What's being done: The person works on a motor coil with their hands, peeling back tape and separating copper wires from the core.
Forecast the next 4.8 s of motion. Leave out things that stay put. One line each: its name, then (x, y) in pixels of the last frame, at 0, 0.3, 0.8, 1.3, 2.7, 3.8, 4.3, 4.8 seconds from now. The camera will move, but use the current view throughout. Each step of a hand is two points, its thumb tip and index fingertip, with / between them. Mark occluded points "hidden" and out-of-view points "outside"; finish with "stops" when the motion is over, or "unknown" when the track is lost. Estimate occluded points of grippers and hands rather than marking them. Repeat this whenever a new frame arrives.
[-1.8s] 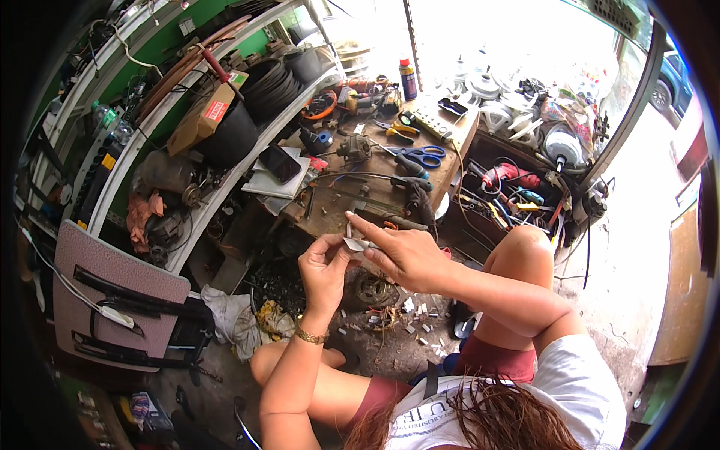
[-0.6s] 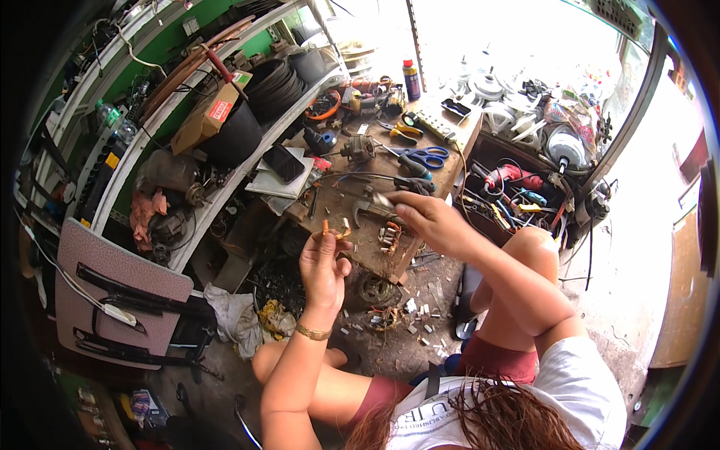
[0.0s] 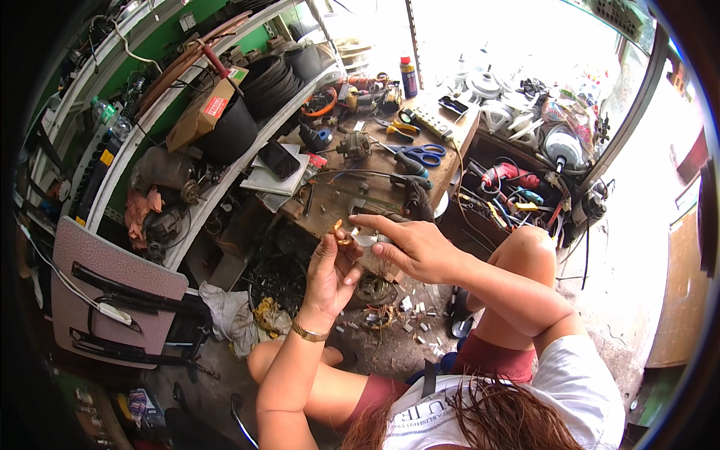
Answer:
knife with red handle: (372, 240) (370, 244) (371, 249) (373, 258) (365, 251) (370, 237) (419, 229) (434, 182)
small copper wire coil: (343, 236) (342, 237) (341, 239) (341, 239) (341, 241) (352, 247) (336, 288) hidden
left hand: (323, 237)/(340, 236) (323, 238)/(340, 235) (325, 242)/(340, 238) (331, 247)/(339, 242) (319, 236)/(346, 236) (334, 243)/(356, 242) (330, 281)/(334, 278) (241, 250)/(240, 249)
right hand: (375, 250)/(361, 216) (372, 252)/(356, 218) (373, 254)/(357, 217) (372, 256)/(356, 218) (373, 261)/(352, 233) (378, 246)/(365, 223) (422, 237)/(421, 222) (427, 190)/(419, 163)

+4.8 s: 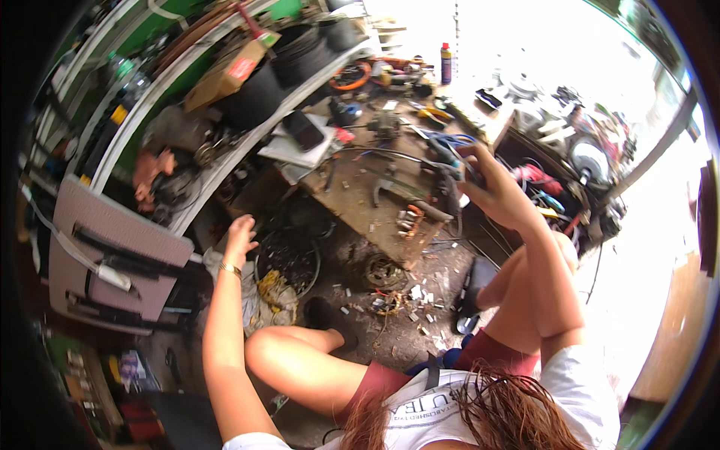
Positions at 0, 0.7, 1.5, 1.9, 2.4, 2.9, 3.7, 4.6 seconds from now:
knife with red handle: (470, 174) (471, 160) (417, 238) (416, 238) (394, 246) (390, 241) (392, 236) (395, 232)
copper coil bundle with white tape: (409, 220) (415, 258) (410, 277) (396, 249) (389, 238) (376, 239) (379, 237) (376, 231)
left hand: (250, 221)/(249, 219) (403, 268)/(409, 252) (389, 267)/(408, 256) (372, 241)/(383, 231) (377, 243)/(375, 225) (381, 246)/(366, 229) (371, 239)/(369, 225) (374, 239)/(371, 221)
right hand: (462, 182)/(457, 153) (468, 161)/(473, 132) (408, 252)/(401, 239) (396, 242)/(394, 235) (401, 251)/(392, 220) (396, 252)/(388, 224) (399, 245)/(396, 229) (405, 235)/(401, 217)

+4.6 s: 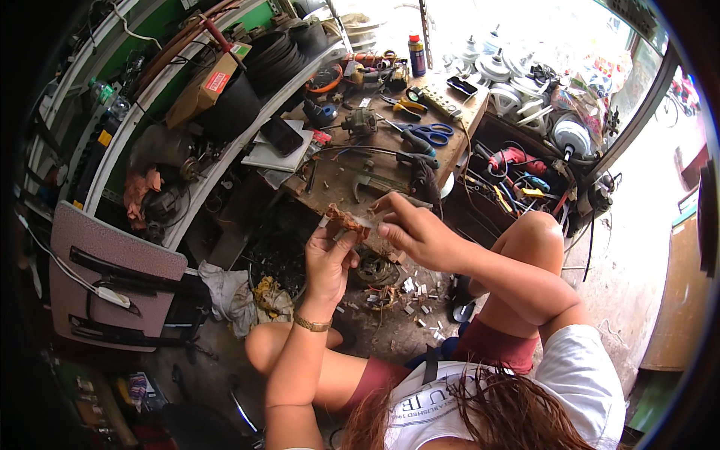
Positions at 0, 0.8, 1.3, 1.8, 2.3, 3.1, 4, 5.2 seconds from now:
knife with red handle: (371, 223) (361, 233) (362, 228) (357, 230) (361, 227) (375, 227) (363, 233) hidden
right hand: (381, 225)/(377, 208) (372, 241)/(377, 229) (370, 236)/(366, 216) (368, 239)/(366, 223) (368, 233)/(360, 215) (371, 222)/(358, 226) (369, 241)/(360, 222) (365, 209)/(362, 219)

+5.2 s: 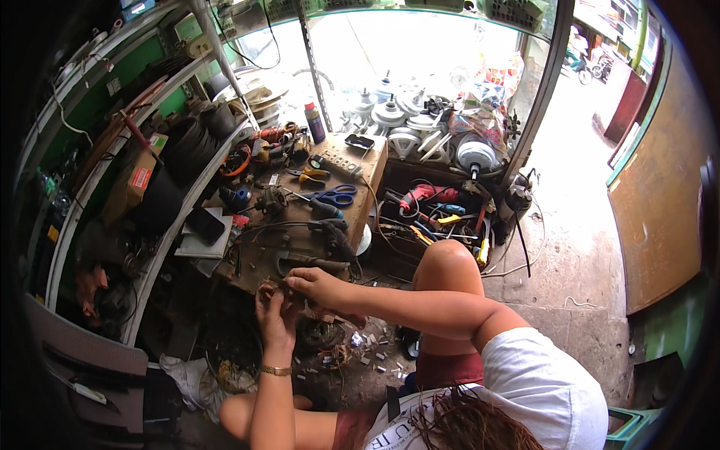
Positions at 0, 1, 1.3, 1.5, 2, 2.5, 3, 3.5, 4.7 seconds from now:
knife with red handle: hidden hidden hidden hidden (325, 283) (322, 279) (323, 284) (318, 285) (299, 300)
copper coil bundle with white tape: (278, 291) (303, 304) (281, 302) (295, 302) (301, 304) (300, 298) (300, 298) (297, 296) (277, 304)
left hand: (280, 292)/(272, 287) (299, 298)/(300, 297) (278, 297)/(280, 297) (291, 300)/(292, 303) (295, 298)/(301, 304) (301, 299)/(300, 299) (299, 299)/(295, 297) (304, 310)/(304, 296) (294, 303)/(284, 304)
right hand: (287, 282)/(287, 290) (311, 284)/(316, 290) (336, 298)/(346, 291) (315, 293)/(313, 281) (306, 297)/(308, 301) (307, 293)/(314, 295) (305, 297)/(311, 303) (318, 294)/(312, 284) (307, 310)/(285, 287)

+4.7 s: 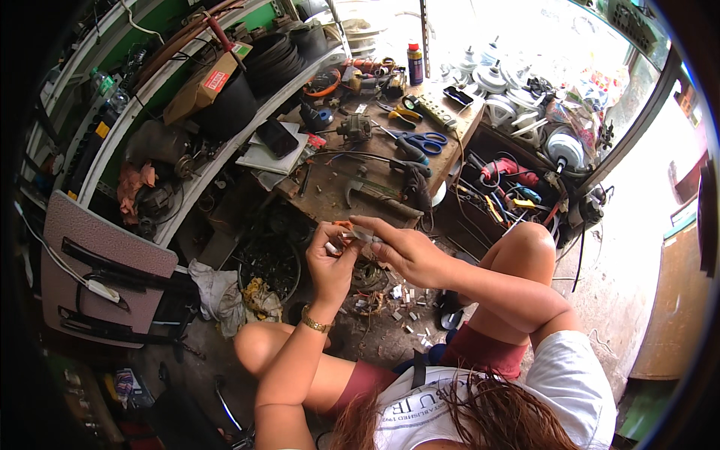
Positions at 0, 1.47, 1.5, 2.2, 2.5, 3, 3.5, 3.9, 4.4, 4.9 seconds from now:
knife with red handle: (369, 236) (362, 241) (362, 239) (401, 185) (378, 214) (379, 228) (373, 234) (380, 220) (407, 191) (472, 180)
copper coil bundle with white tape: (341, 235) (339, 229) (340, 229) (356, 229) (351, 227) (369, 247) (376, 254) (371, 248) (339, 251) hidden
left hand: (359, 238)/(349, 237) (351, 238)/(345, 235) (352, 237)/(346, 235) (348, 230)/(349, 229) (341, 228)/(343, 230) (365, 242)/(373, 245) (381, 253)/(387, 251) (372, 245)/(373, 243) (345, 229)/(349, 238) (376, 345)/(376, 342)
right hand: (375, 249)/(358, 219) (372, 253)/(353, 228) (372, 252)/(353, 227) (400, 191)/(389, 171) (377, 226)/(373, 197) (376, 242)/(381, 227) (373, 244)/(381, 233) (370, 232)/(379, 226) (391, 198)/(389, 191) (456, 156)/(449, 149)

